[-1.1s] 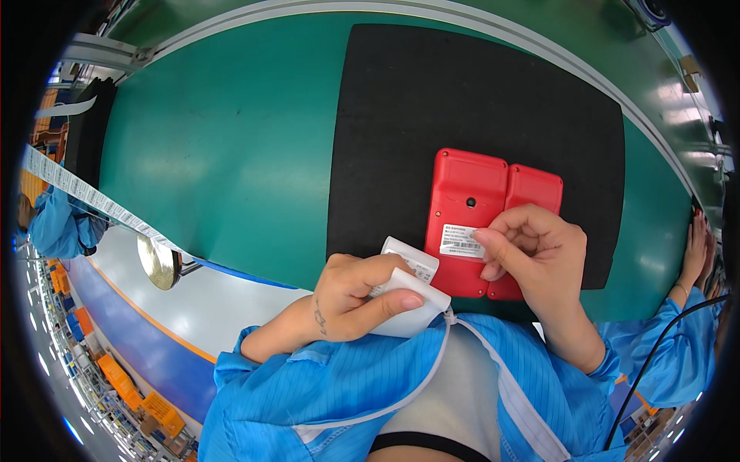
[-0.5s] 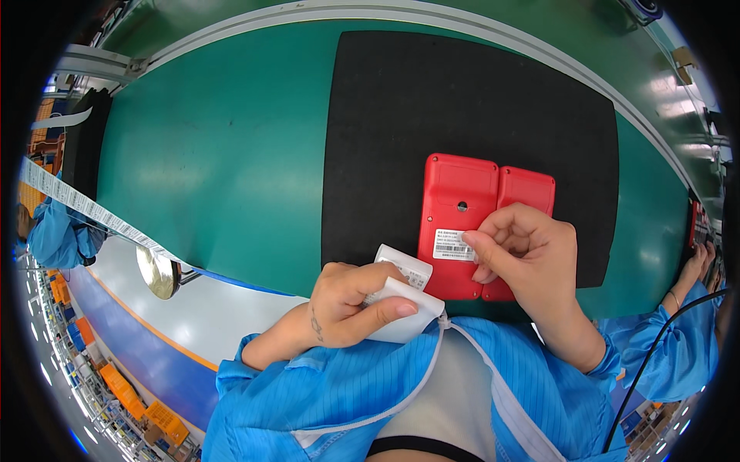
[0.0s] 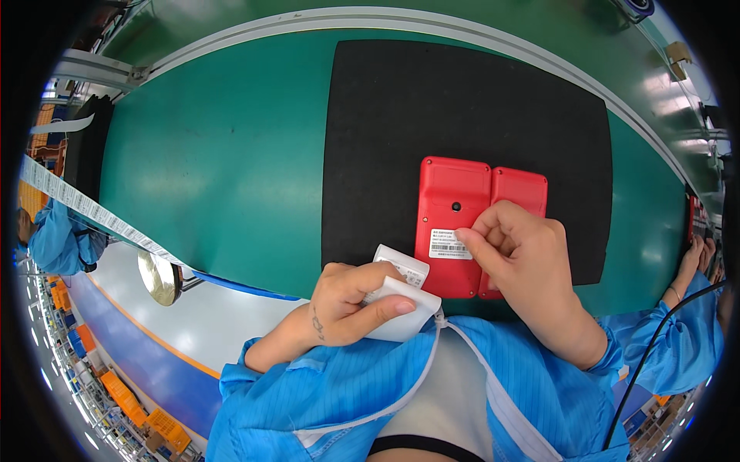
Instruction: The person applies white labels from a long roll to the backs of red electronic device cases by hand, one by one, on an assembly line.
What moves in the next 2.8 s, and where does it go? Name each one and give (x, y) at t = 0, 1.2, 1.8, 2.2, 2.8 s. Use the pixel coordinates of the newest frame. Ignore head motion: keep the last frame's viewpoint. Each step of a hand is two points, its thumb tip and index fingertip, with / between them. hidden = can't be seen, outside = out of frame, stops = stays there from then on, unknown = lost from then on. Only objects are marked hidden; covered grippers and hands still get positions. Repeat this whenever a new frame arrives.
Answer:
black foam mat: (465, 159) (497, 141) (660, 202) stops
red device case: (452, 225) (430, 204) (658, 233) (658, 233) hidden
red device case: (518, 210) (513, 205) (694, 267) hidden hidden
white barcode label: (450, 244) hidden (684, 263) hidden hidden
folded strip of printed labels: (402, 267) (314, 312) (330, 248) (169, 362) (155, 416)
folded white backing paper: (402, 311) (309, 342) (340, 301) (234, 366) (107, 383)
left hand: (409, 306)/(403, 300) (301, 344)/(308, 333) (334, 287)/(338, 274) (216, 372)/(188, 345) (130, 416)/(108, 388)
right hand: (467, 235)/(487, 243) (301, 238)/(304, 218) (561, 214)/(567, 203) (245, 358)/(248, 345) (108, 388)/(101, 374)

